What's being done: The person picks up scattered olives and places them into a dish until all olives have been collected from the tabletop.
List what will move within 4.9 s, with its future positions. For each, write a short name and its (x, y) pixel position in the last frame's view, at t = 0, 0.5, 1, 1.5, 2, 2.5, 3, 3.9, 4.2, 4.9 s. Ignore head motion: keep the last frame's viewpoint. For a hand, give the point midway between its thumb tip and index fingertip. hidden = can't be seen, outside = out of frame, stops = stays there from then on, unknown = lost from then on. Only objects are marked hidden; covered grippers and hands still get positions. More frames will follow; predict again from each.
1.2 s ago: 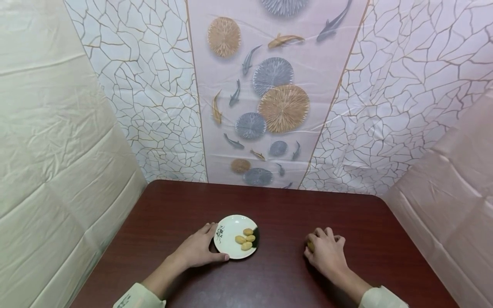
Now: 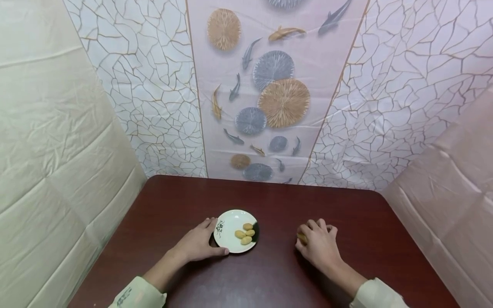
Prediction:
yellow olive: (302, 238) (287, 232) (273, 229) (263, 226) (253, 226) (246, 226) (243, 226) (237, 227) stops
right hand: (302, 236) (288, 231) (273, 229) (262, 226) (253, 226) (246, 225) (242, 225) (240, 225) (241, 223) (260, 228)

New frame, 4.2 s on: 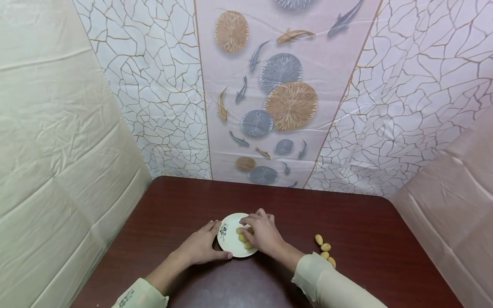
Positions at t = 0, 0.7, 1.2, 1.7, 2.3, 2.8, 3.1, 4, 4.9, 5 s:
yellow olive: (319, 240) (319, 240) (319, 240) (319, 240) (319, 240) (319, 240) (319, 240) (316, 237) (297, 232) (295, 231)
right hand: (245, 226) (264, 232) (283, 235) (296, 237) (315, 241) (320, 240) (320, 238) (315, 236) (299, 232) (298, 232)

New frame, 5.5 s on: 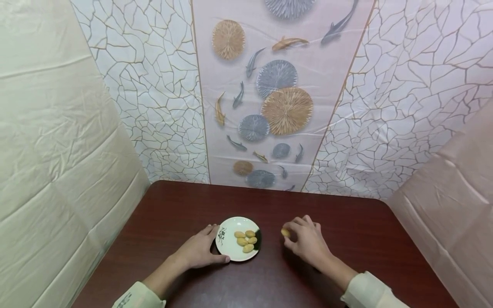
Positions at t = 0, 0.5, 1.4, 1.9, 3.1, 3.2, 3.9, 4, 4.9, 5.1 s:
yellow olive: (286, 233) (277, 231) (265, 226) (260, 226) (251, 225) stops
right hand: (288, 233) (279, 231) (267, 227) (263, 226) (254, 224) (254, 224) (253, 224) (253, 224) (261, 227) (265, 230)

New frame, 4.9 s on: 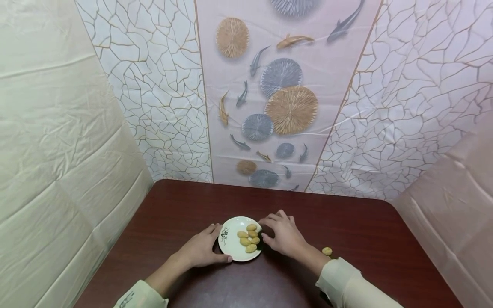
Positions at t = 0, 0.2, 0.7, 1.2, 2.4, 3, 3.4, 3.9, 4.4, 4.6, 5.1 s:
yellow olive: (327, 251) (327, 251) (327, 251) (327, 251) (327, 251) (327, 251) (325, 250) (321, 248) (312, 244) (306, 244) (298, 242)
right hand: (265, 228) (268, 230) (280, 233) (295, 238) (322, 249) (324, 248) (322, 248) (319, 246) (311, 244) (307, 243) (299, 241)

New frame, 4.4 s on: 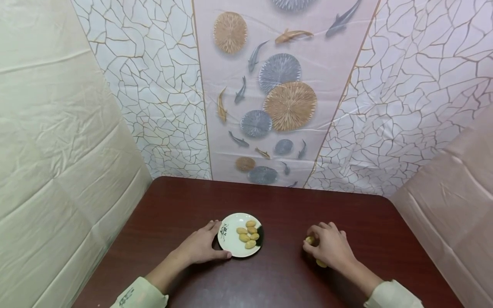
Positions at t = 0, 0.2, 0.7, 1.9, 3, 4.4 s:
yellow olive: (310, 240) (305, 240) (297, 238) (275, 239) (257, 242) (244, 245)
right hand: (310, 240) (306, 239) (298, 237) (277, 238) (259, 242) (243, 244)

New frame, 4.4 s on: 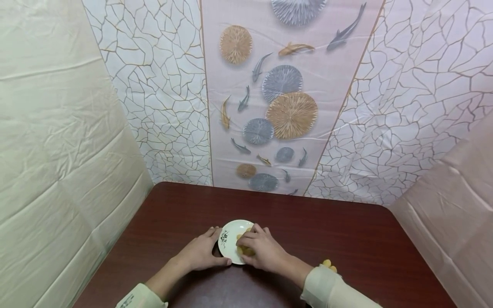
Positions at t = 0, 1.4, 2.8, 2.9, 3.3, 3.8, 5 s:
right hand: (244, 250) (242, 251) (280, 249) (284, 250) (302, 253) (318, 260) (323, 271)

